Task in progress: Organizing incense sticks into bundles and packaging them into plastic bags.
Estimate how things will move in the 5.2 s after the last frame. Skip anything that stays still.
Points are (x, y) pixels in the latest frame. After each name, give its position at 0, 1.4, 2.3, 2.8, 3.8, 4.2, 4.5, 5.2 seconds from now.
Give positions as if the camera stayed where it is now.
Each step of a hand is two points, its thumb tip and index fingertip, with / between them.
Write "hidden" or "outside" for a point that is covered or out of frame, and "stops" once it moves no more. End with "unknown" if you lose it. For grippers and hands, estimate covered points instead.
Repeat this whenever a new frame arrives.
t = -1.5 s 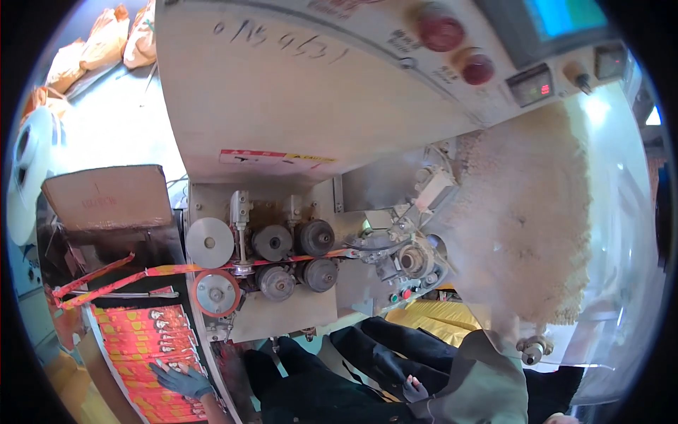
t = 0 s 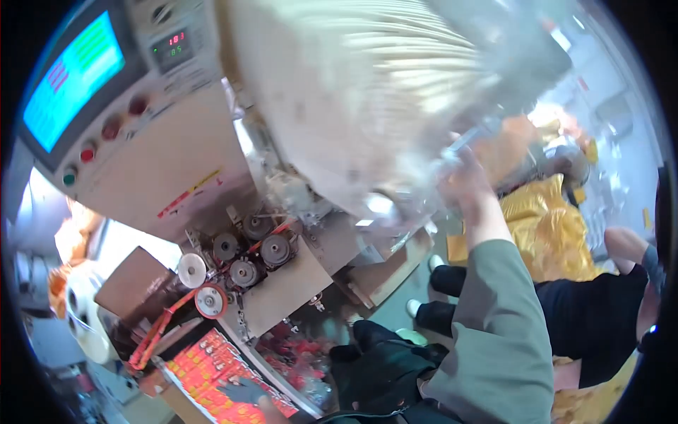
stack of pale wooden sticks: (408, 48) (408, 48) (408, 48) (408, 48) (320, 7) (302, 25) (301, 10) outside
left hand: (229, 377)/(215, 382) (364, 289)/(362, 279) (618, 307)/(620, 292) unknown
right hand: (365, 104)/(369, 93) (392, 140)/(395, 135) (457, 248)/(455, 251) outside (395, 116)/(379, 137) (340, 148)/(324, 150) (326, 133)/(325, 145) (314, 88)/(303, 98)

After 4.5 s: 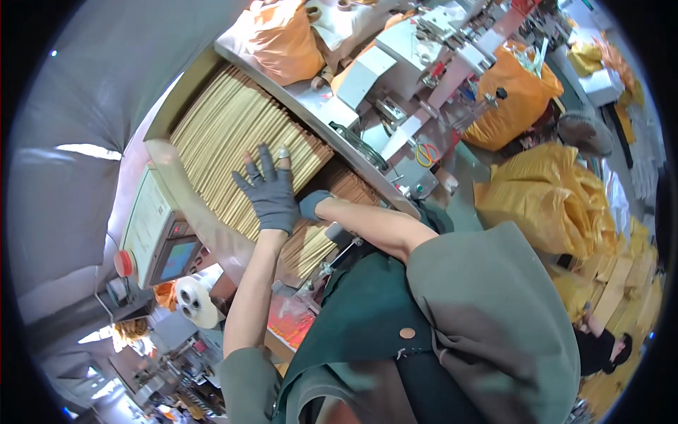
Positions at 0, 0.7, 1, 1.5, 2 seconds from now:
stack of pale wooden sticks: (246, 146) (235, 145) stops
left hand: (286, 178)/(284, 148) (276, 180)/(265, 138) (278, 187)/(262, 138) unknown
right hand: (298, 214)/(303, 212) (278, 206)/(278, 202) (279, 192)/(277, 189) (269, 195)/(267, 190) (268, 189)/(263, 182)

